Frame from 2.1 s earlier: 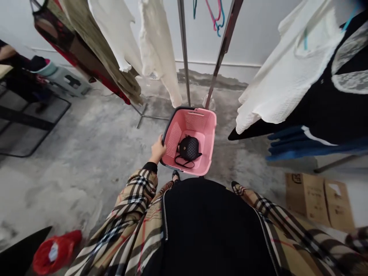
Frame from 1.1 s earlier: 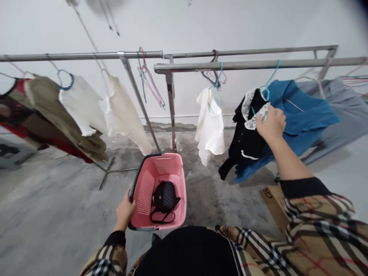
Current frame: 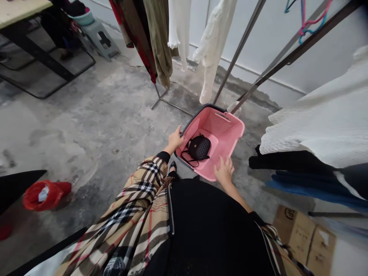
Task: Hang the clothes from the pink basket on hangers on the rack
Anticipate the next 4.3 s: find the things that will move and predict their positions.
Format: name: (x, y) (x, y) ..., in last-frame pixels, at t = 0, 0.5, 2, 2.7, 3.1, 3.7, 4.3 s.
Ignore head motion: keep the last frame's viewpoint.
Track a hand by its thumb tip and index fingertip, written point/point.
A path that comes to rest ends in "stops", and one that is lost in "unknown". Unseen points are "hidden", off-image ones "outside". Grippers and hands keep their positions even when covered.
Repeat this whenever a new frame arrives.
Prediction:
pink laundry basket: (210, 142) (209, 136) (203, 132) (203, 144) (192, 138) (178, 94) (178, 94)
red patterned top: (133, 31) (133, 31) (133, 31) (133, 31) (133, 31) (133, 31) outside
left hand: (184, 136)/(181, 126) (185, 138)/(182, 128) (184, 140)/(185, 130) (185, 137)/(184, 129) (162, 125)/(159, 118) (108, 48)/(103, 42) outside
right hand: (216, 166)/(220, 157) (197, 157)/(197, 153) unknown

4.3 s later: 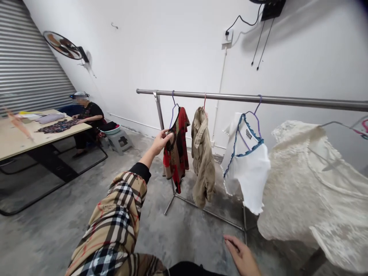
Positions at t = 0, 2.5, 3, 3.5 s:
khaki shirt: (202, 157) (207, 142) (200, 155) (196, 159)
left hand: (172, 133)/(170, 132) (217, 144)/(212, 139) (208, 149)/(203, 151) (193, 154)/(197, 152)

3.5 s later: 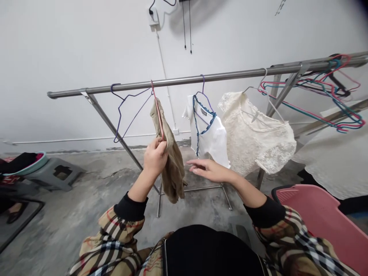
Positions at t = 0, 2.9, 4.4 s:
khaki shirt: (168, 152) (324, 249) (324, 249)
white top with blue trim: (208, 134) (203, 157) (323, 239)
left hand: (164, 149)/(167, 145) (199, 142)/(198, 145) unknown
right hand: (193, 171)/(185, 164) (254, 215)/(251, 205) (325, 248)/(329, 237)

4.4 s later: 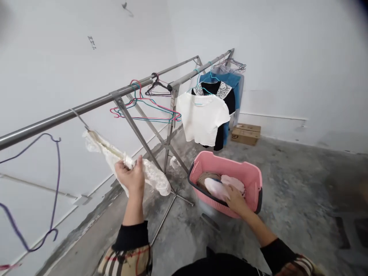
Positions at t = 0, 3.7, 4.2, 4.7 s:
cream lace top: hidden (247, 179) (233, 174) (233, 174)
right hand: (224, 194)/(222, 183) (346, 242)/(329, 234) (315, 183)/(303, 183) (288, 157)/(279, 158)

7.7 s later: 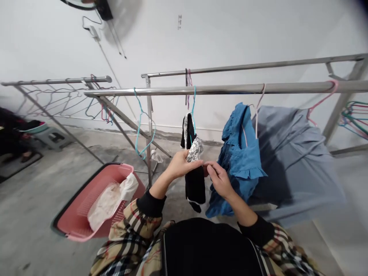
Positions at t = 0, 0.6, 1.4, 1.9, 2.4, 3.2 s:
black top with lace collar: (193, 163) (189, 167) (106, 208) (110, 207) stops
blue ruffled blouse: (239, 159) (239, 159) (239, 159) (239, 159) (239, 159) (227, 160)
left hand: (203, 162)/(197, 162) (188, 173)/(192, 173) (42, 166)/(49, 166) unknown
right hand: (207, 167)/(202, 168) (193, 144)/(193, 134) (190, 193)/(191, 190) (184, 208)/(184, 206) (204, 210)/(201, 208) (227, 222)/(222, 217)

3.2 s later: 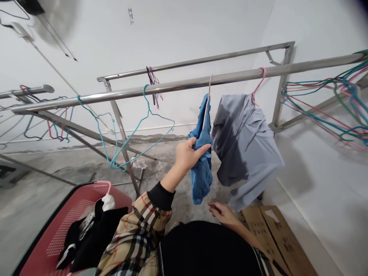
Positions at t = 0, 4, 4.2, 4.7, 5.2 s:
blue ruffled blouse: (201, 152) hidden hidden hidden (109, 197)
light grey shirt: (247, 146) (247, 146) (247, 146) (233, 147) (245, 144)
right hand: (209, 209)/(206, 206) (210, 166)/(217, 153) (240, 169)/(248, 158) (248, 157)/(247, 156) unknown

